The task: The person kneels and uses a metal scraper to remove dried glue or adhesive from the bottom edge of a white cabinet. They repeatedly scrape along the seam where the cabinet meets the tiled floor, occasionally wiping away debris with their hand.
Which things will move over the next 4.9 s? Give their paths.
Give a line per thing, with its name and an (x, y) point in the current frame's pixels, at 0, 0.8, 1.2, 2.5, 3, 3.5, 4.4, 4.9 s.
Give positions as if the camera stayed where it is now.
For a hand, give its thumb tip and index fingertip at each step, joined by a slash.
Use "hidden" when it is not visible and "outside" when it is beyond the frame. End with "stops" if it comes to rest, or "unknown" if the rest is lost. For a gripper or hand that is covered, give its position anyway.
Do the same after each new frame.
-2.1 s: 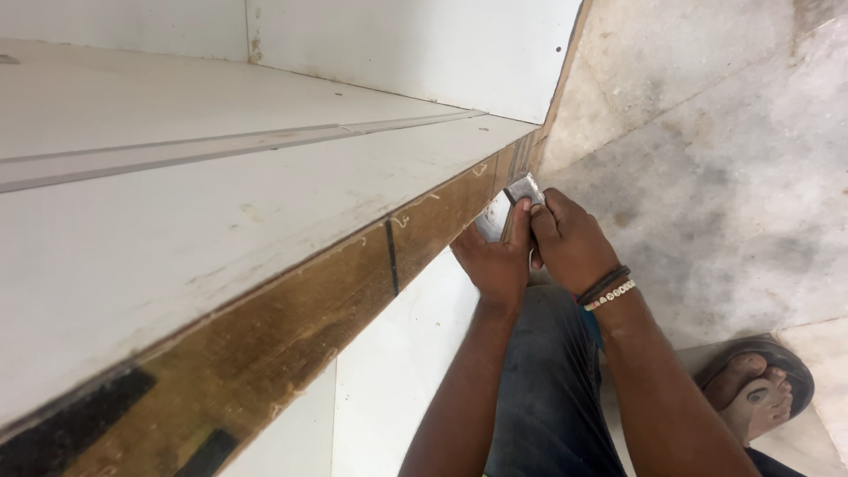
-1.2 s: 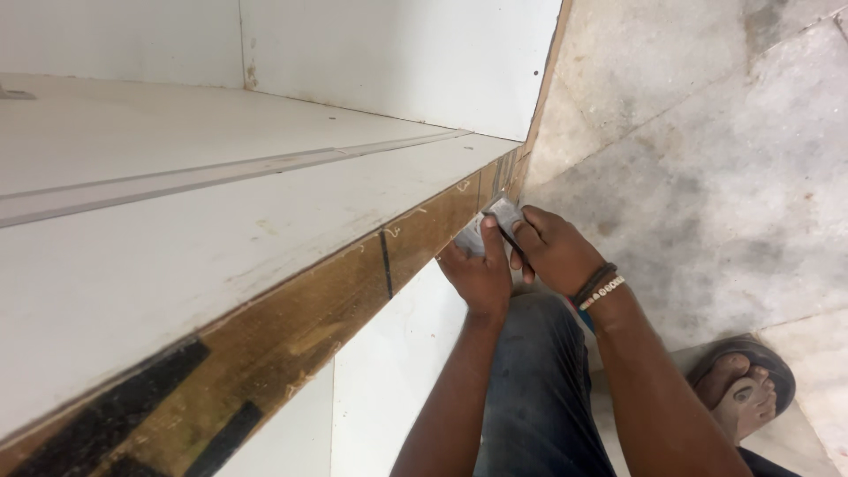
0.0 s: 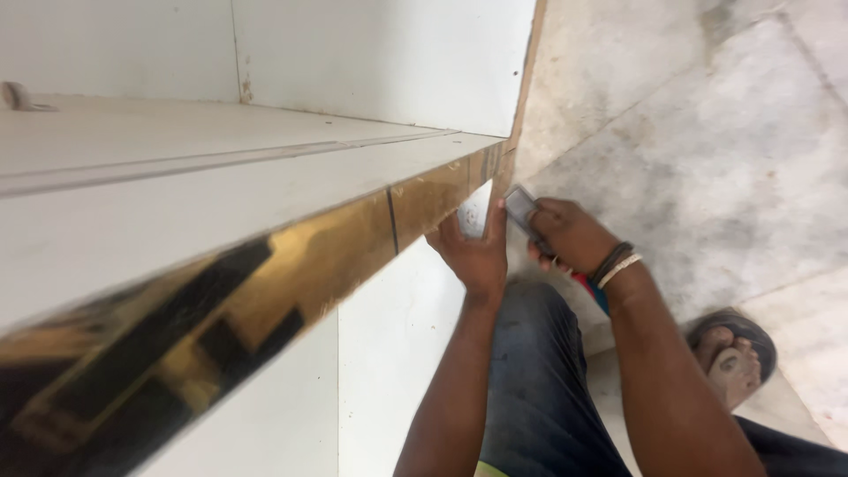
chisel with blue and red handle: (554, 252) (827, 334) (750, 407) (443, 218) (476, 214) (522, 208) (513, 274) (510, 293)
left hand: (499, 206)/(453, 195) (527, 317)/(521, 301) (452, 310)/(378, 292) (504, 408)/(503, 408) (474, 384)/(433, 385) (500, 377)/(441, 389) (496, 293)/(507, 281) (481, 320)/(499, 308)
right hand: (534, 215)/(526, 233) (828, 230)/(802, 248) (708, 375)/(709, 368) (451, 230)/(456, 216) unknown

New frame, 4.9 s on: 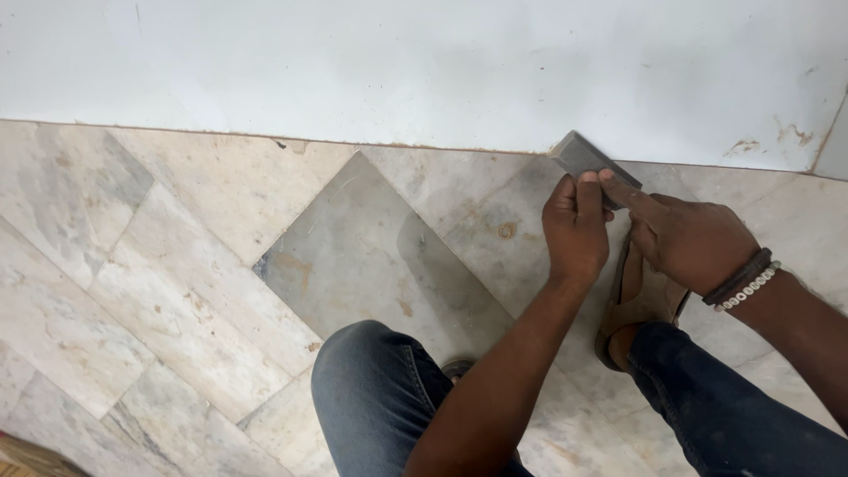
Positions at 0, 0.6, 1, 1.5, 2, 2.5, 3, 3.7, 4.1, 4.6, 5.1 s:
chisel with blue and red handle: (633, 207) (644, 214) (641, 220) (609, 203) (602, 220) (588, 223) (532, 195) (536, 195) (515, 189) (518, 203) (508, 199)
left hand: (595, 177)/(616, 197) (604, 183)/(623, 203) (601, 180)/(622, 194) (573, 184)/(593, 207) (557, 182)/(574, 206) (543, 184)/(564, 197) (496, 169)/(518, 191) (493, 167)/(519, 175) (471, 164)/(495, 184) (471, 180)/(495, 200) (453, 174)/(479, 181)
right hand: (640, 234)/(617, 177) (650, 241)/(626, 179) (648, 236)/(621, 179) (620, 237)/(593, 183) (604, 234)/(579, 178) (592, 232)/(563, 178) (549, 212)/(520, 163) (548, 210)/(517, 160) (528, 206)/(493, 157) (527, 220)/(490, 171) (520, 213)/(489, 162)

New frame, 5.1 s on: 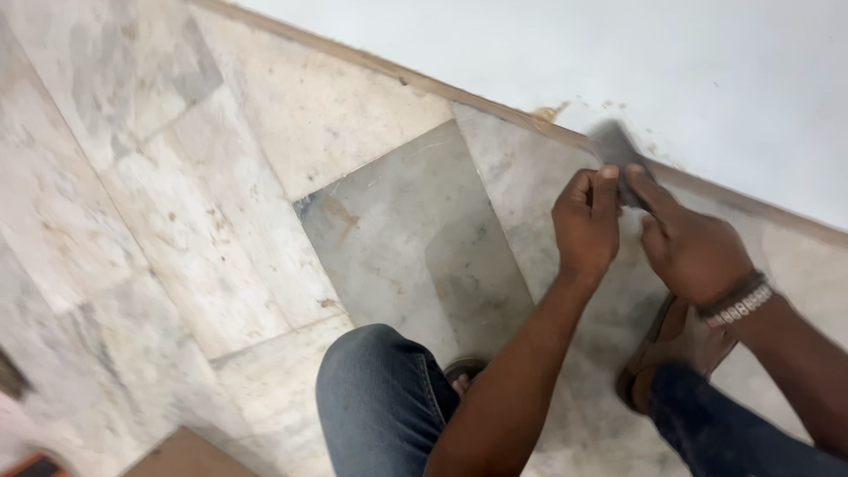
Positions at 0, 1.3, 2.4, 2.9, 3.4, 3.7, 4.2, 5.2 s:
chisel with blue and red handle: (644, 209) (608, 227) (557, 181) (556, 185) (546, 175) (524, 173) (520, 177) (489, 156)
left hand: (600, 168)/(616, 183) (575, 187)/(579, 211) (531, 157)/(549, 183) (522, 150)/(541, 173) (511, 148)/(532, 171) (491, 151)/(514, 178) (486, 139)/(504, 166) (446, 112)/(471, 132)
right hand: (647, 227)/(638, 168) (607, 234)/(601, 175) (567, 207)/(552, 150) (563, 202)/(548, 144) (553, 197)/(537, 143) (530, 199)/(513, 146) (523, 183)/(506, 129) (491, 163)/(473, 112)

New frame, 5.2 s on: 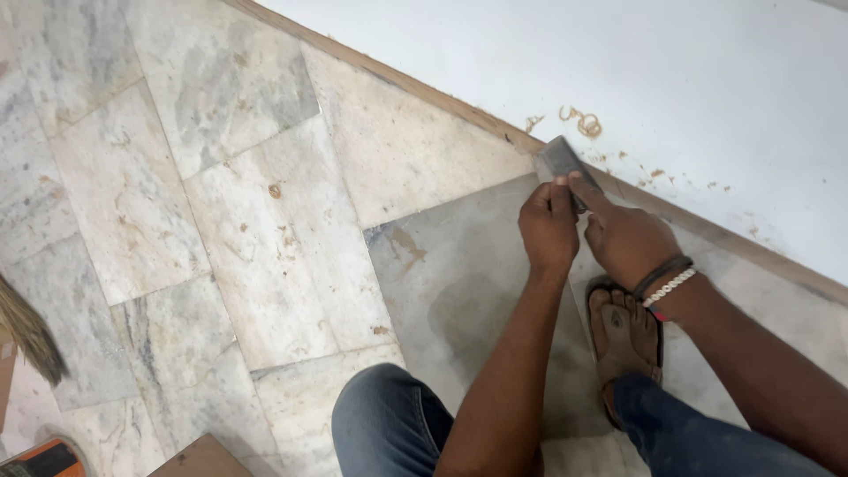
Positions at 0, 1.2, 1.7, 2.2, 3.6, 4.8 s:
chisel with blue and red handle: (591, 217) (560, 191) (712, 275) (707, 292) (544, 207) (514, 167)
left hand: (557, 174)/(576, 193) (526, 149)/(539, 175) (594, 154)/(546, 164) (686, 246)/(691, 266) (505, 185)/(524, 198) (484, 137)/(501, 151)
right hand: (590, 224)/(576, 174) (553, 194)/(533, 136) (698, 270)/(707, 213) (696, 300)/(695, 241) (541, 224)/(533, 175) (519, 183)/(508, 146)

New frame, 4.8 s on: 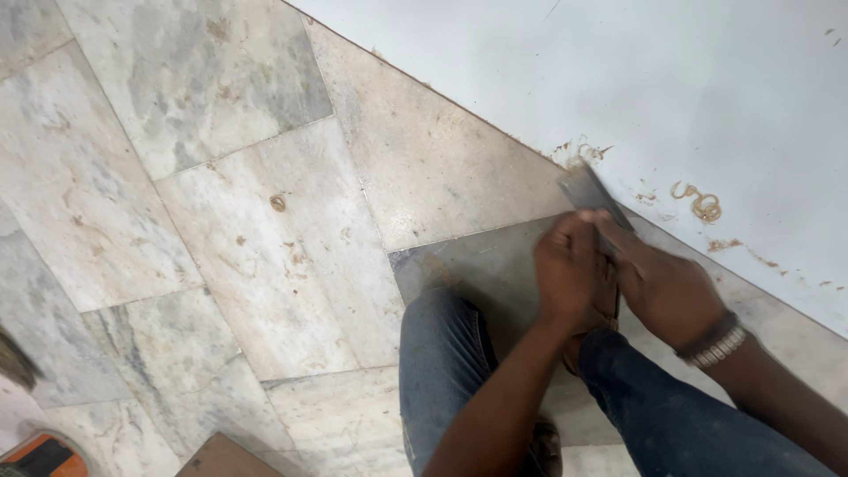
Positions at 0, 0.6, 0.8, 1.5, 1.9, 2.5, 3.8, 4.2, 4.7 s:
chisel with blue and red handle: (617, 250) (585, 205) (594, 258) (566, 231) (551, 220) (529, 209) (469, 152) (500, 208) (485, 176)
left hand: (587, 214)/(604, 230) (552, 175)/(568, 202) (561, 207)/(579, 235) (534, 187)/(551, 213) (518, 172)/(535, 198) (492, 159)/(515, 189) (426, 118)/(451, 148) (455, 152)/(473, 182) (448, 128)/(464, 157)
right hand: (616, 263)/(606, 214) (587, 224)/(573, 174) (589, 258)/(574, 206) (568, 240)/(554, 188) (553, 225)/(536, 170) (526, 208)/(501, 153) (466, 167)/(447, 114) (503, 233)/(512, 168) (495, 208)/(483, 148)

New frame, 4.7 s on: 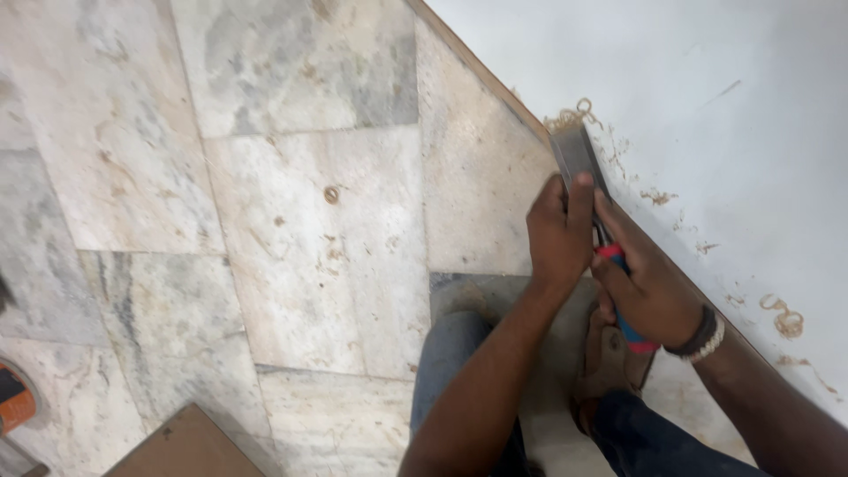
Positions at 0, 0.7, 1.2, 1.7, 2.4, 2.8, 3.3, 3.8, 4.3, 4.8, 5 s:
chisel with blue and red handle: (600, 238) (589, 241) (567, 220) (553, 199) (525, 169) (510, 138) (501, 144) (476, 137) (453, 88) (444, 112) (438, 79)
left hand: (582, 184)/(582, 213) (570, 177)/(572, 210) (551, 150)/(559, 180) (533, 139)/(538, 175) (504, 112)/(515, 146) (488, 78)/(493, 123) (469, 70)/(482, 111) (446, 46)/(459, 93) (423, 20)/(440, 65) (405, 7)/(426, 55) (404, 3)/(424, 49)
right hand: (599, 271)/(599, 207) (581, 265)/(588, 196) (557, 238)/(562, 169) (545, 228)/(551, 160) (523, 202)/(533, 134) (503, 170)/(508, 96) (489, 164)/(494, 93) (463, 147)/(460, 69) (441, 119)/(444, 43) (427, 113)/(424, 35) (427, 109)/(426, 31)

